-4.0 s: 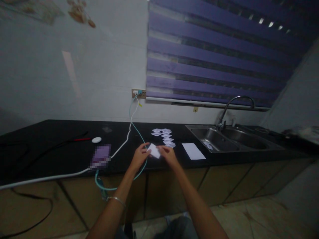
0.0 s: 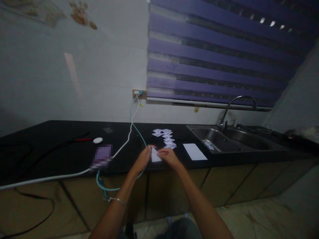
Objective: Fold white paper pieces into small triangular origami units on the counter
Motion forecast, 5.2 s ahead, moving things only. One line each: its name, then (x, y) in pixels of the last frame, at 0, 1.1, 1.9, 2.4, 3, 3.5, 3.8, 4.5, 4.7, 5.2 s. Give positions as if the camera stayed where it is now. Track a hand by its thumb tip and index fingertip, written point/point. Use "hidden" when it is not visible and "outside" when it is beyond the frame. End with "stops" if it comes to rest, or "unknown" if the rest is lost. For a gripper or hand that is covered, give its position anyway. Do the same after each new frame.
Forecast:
folded white paper: (155, 155) (158, 158) (154, 148) (154, 151) (153, 149) (155, 150) (156, 154) (157, 157) stops
left hand: (151, 147)/(156, 150) (156, 151)/(155, 154) (153, 148)/(153, 152) (156, 153)/(154, 161) (155, 151)/(154, 159) (157, 152)/(155, 161) (156, 153)/(153, 145) (155, 155)/(155, 156) (155, 154)/(156, 154) (154, 156)/(157, 153)
right hand: (158, 154)/(157, 155) (158, 154)/(158, 151) (159, 152)/(158, 146) (159, 151)/(157, 147) (158, 154)/(156, 146) (159, 152)/(160, 150) (160, 153)/(159, 152) stops

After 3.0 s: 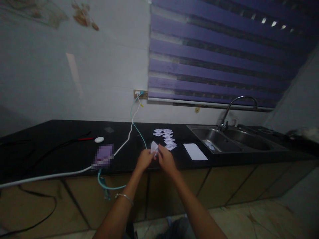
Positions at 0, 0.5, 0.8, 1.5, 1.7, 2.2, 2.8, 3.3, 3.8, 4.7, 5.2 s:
folded white paper: (154, 149) (156, 150) (156, 154) (157, 156) (157, 156) (158, 157) (157, 153) (156, 154) (157, 158) (156, 152) (156, 151)
left hand: (156, 151)/(155, 159) (157, 152)/(156, 160) (156, 153)/(154, 145) (156, 155)/(156, 156) (155, 154)/(156, 154) (155, 156)/(158, 153) (152, 148)/(151, 149) (156, 155)/(155, 159) (156, 156)/(154, 163) (151, 150)/(151, 157) (152, 150)/(155, 152)
right hand: (159, 153)/(157, 146) (159, 152)/(160, 150) (161, 153)/(160, 152) (161, 155)/(161, 151) (161, 156)/(162, 152) (163, 155)/(160, 153) (163, 153)/(160, 152) (165, 153)/(161, 150) (159, 156)/(161, 158) (164, 151)/(167, 160) (164, 149)/(161, 152)

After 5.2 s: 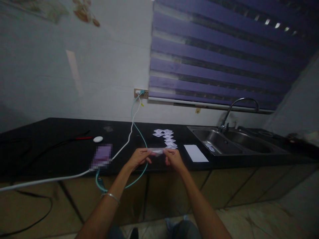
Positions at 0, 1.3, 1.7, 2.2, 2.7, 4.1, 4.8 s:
left hand: (152, 151)/(155, 153) (154, 154)/(154, 151) (154, 154)/(153, 149) (157, 155)/(156, 159) (154, 152)/(156, 160) (155, 153)/(153, 158) (154, 152)/(155, 159)
right hand: (164, 150)/(162, 154) (162, 153)/(164, 149) (162, 153)/(161, 154) (161, 153)/(160, 156) (165, 150)/(162, 154) (158, 161)/(156, 161) (161, 155)/(160, 158)

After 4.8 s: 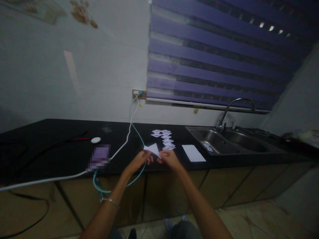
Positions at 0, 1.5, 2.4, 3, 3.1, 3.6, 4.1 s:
folded white paper: (153, 149) (150, 152) (151, 149) (151, 156) (150, 158) (151, 161) (151, 165)
left hand: (152, 152)/(153, 160) (154, 155)/(152, 160) (150, 148)/(149, 154) (152, 151)/(153, 154) (153, 152)/(154, 154) (150, 158)/(153, 155) (152, 157)/(156, 158)
right hand: (159, 156)/(158, 159) (158, 153)/(157, 152) (156, 154)/(155, 158) stops

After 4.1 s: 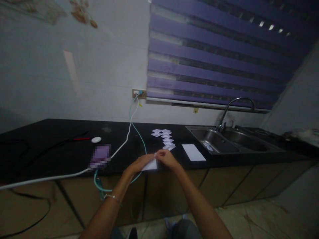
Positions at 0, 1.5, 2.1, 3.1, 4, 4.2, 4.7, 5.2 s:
folded white paper: (152, 164) (155, 161) (153, 153) (155, 157) (158, 160) (157, 159) (157, 152) (155, 150)
right hand: (156, 157)/(156, 159) (158, 152)/(157, 154) (153, 156)/(156, 148) (159, 152)/(157, 151) (157, 153)/(156, 154) (157, 152)/(156, 152) (158, 154)/(159, 151) (158, 155)/(158, 149)

